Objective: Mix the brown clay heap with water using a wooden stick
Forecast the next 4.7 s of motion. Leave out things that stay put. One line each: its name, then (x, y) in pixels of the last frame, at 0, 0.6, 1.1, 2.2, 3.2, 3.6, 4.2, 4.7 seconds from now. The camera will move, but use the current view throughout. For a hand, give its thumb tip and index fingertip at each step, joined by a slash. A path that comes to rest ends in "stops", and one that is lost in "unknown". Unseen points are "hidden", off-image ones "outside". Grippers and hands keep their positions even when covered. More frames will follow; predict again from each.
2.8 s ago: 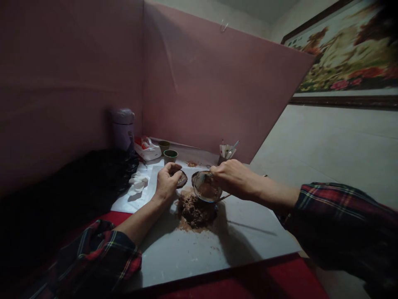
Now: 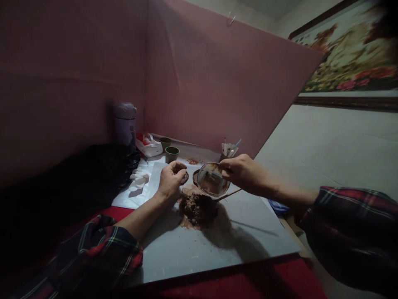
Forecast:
clear clay-stained cup with blue base: (212, 180) (209, 182) (213, 162) hidden (200, 156) stops
long wooden stick: (238, 191) (238, 191) (238, 191) (238, 191) (238, 191) (238, 191) (224, 189) (220, 170)
left hand: (187, 171)/(187, 169) (189, 171)/(189, 172) (182, 163)/(184, 169) (180, 164)/(181, 167) (183, 162)/(180, 170) (188, 164)/(183, 171) stops
right hand: (223, 170)/(224, 177) (224, 174)/(227, 178) (226, 160)/(229, 164) unknown

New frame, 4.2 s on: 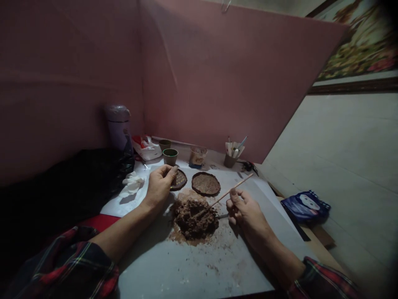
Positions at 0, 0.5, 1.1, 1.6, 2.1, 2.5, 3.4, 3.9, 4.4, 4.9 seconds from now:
long wooden stick: (225, 195) (218, 175) (247, 197) (254, 215) (272, 221) (268, 226) (267, 220) (260, 225) (247, 202) (247, 203)
right hand: (230, 187)/(231, 196) (213, 178)/(212, 189) (232, 186)/(218, 210) (218, 199)/(212, 220) (234, 198)/(223, 216) (223, 205)/(217, 228) (226, 198)/(216, 219) (218, 203)/(217, 223) (212, 200)/(220, 206) (218, 202)/(228, 207)

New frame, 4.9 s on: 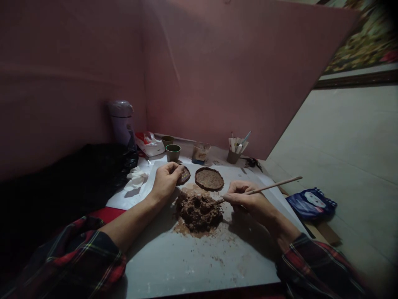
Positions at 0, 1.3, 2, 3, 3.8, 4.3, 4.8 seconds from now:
long wooden stick: (252, 192) (249, 180) (247, 181) (260, 179) (256, 186) (256, 189) (261, 193)
right hand: (222, 194)/(232, 200) (233, 184)/(232, 184) (232, 185)/(230, 188) (240, 183)/(237, 186) (230, 189)/(226, 194) (227, 191)/(224, 196) (226, 194)/(222, 199)

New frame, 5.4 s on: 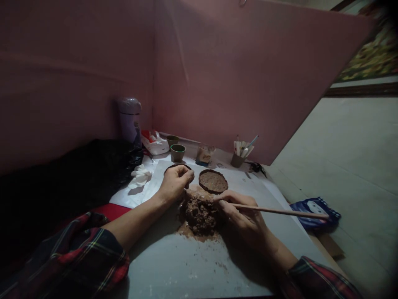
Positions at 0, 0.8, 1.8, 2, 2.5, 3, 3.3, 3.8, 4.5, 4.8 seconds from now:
long wooden stick: (261, 209) (280, 194) (244, 188) (250, 187) (254, 188) (271, 189) (275, 199) (269, 193) (293, 205) (276, 212)
right hand: (221, 202)/(215, 205) (243, 190)/(239, 195) (229, 187)/(228, 192) (234, 185)/(232, 191) (232, 190)/(230, 200) (243, 188)/(239, 198) (243, 195)/(236, 203) (235, 193)/(234, 209) (243, 199)/(237, 211) (223, 206)/(221, 220)

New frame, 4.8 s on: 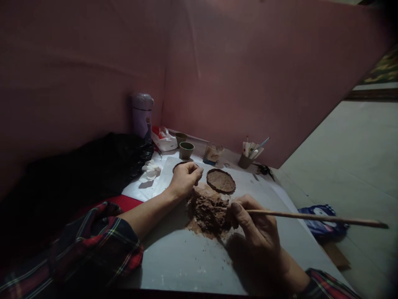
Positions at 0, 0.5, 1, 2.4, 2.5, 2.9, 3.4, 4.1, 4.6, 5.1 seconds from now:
long wooden stick: (290, 215) (303, 199) (282, 199) (282, 213) (291, 216) (283, 219) (289, 220) (304, 214) (305, 221) (304, 216)
left hand: (204, 168)/(199, 177) (204, 168)/(200, 177) (205, 169)/(200, 177) (204, 160)/(198, 173) (203, 159)/(198, 172) (202, 158)/(198, 172) (201, 159)/(198, 172) stops
right hand: (235, 206)/(231, 219) (259, 195)/(255, 206) (240, 196)/(239, 212) (235, 206)/(233, 223) (242, 207)/(238, 225) (231, 209)/(227, 222) (235, 203)/(229, 214) (247, 202)/(240, 216) (250, 202)/(241, 212) (245, 200)/(237, 211)

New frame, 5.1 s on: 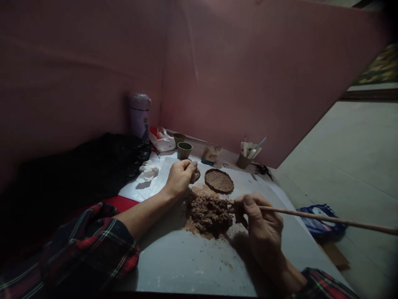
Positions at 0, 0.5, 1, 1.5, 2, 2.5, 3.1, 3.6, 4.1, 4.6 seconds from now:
long wooden stick: (302, 214) (284, 217) (302, 219) (304, 211) (295, 212) (291, 209) (301, 202) (276, 194) (279, 199) (293, 204)
right hand: (242, 199)/(235, 210) (234, 205)/(225, 214) (248, 207)/(237, 221) (250, 201)/(241, 214) (238, 207)/(233, 223) (236, 211)/(230, 226) (267, 194)/(259, 211) (237, 197)/(235, 210) (239, 198)/(233, 207) (256, 195)/(246, 200)

